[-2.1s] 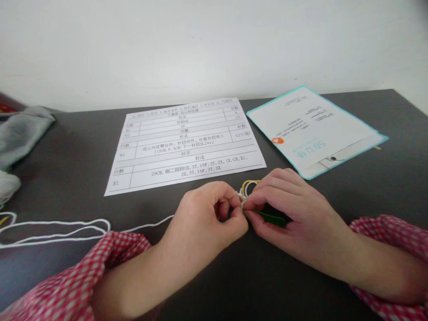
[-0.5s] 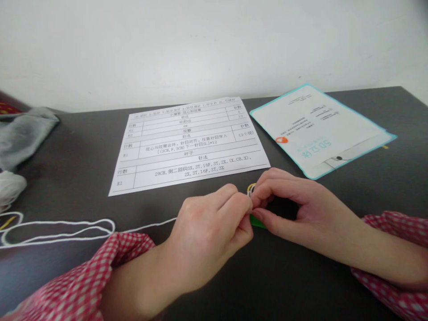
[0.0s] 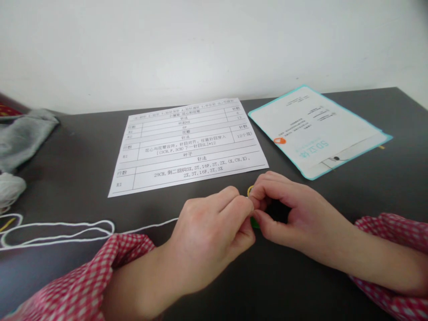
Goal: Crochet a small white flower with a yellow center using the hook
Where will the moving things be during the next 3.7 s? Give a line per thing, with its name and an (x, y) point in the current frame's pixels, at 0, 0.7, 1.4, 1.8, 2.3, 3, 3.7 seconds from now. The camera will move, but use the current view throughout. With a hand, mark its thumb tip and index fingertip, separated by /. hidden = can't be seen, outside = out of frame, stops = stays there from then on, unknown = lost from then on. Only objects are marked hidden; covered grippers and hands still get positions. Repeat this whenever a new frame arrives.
green-handled crochet hook: (256, 223) (256, 219) (267, 229) (260, 227) (277, 227) (274, 228) (260, 226)
white crochet flower with yellow center: (251, 194) (248, 201) (251, 208) stops
left hand: (237, 215)/(240, 230) (247, 222)/(251, 223) (244, 224)/(252, 227) (244, 225)/(250, 228) (248, 228)/(250, 232) (243, 225)/(247, 229) (247, 224)/(247, 230)
right hand: (261, 211)/(262, 219) (259, 206)/(259, 215) (261, 213)/(256, 219) (265, 214)/(261, 222) (266, 219)/(264, 227) (268, 221)/(260, 222) (262, 212)/(261, 221)

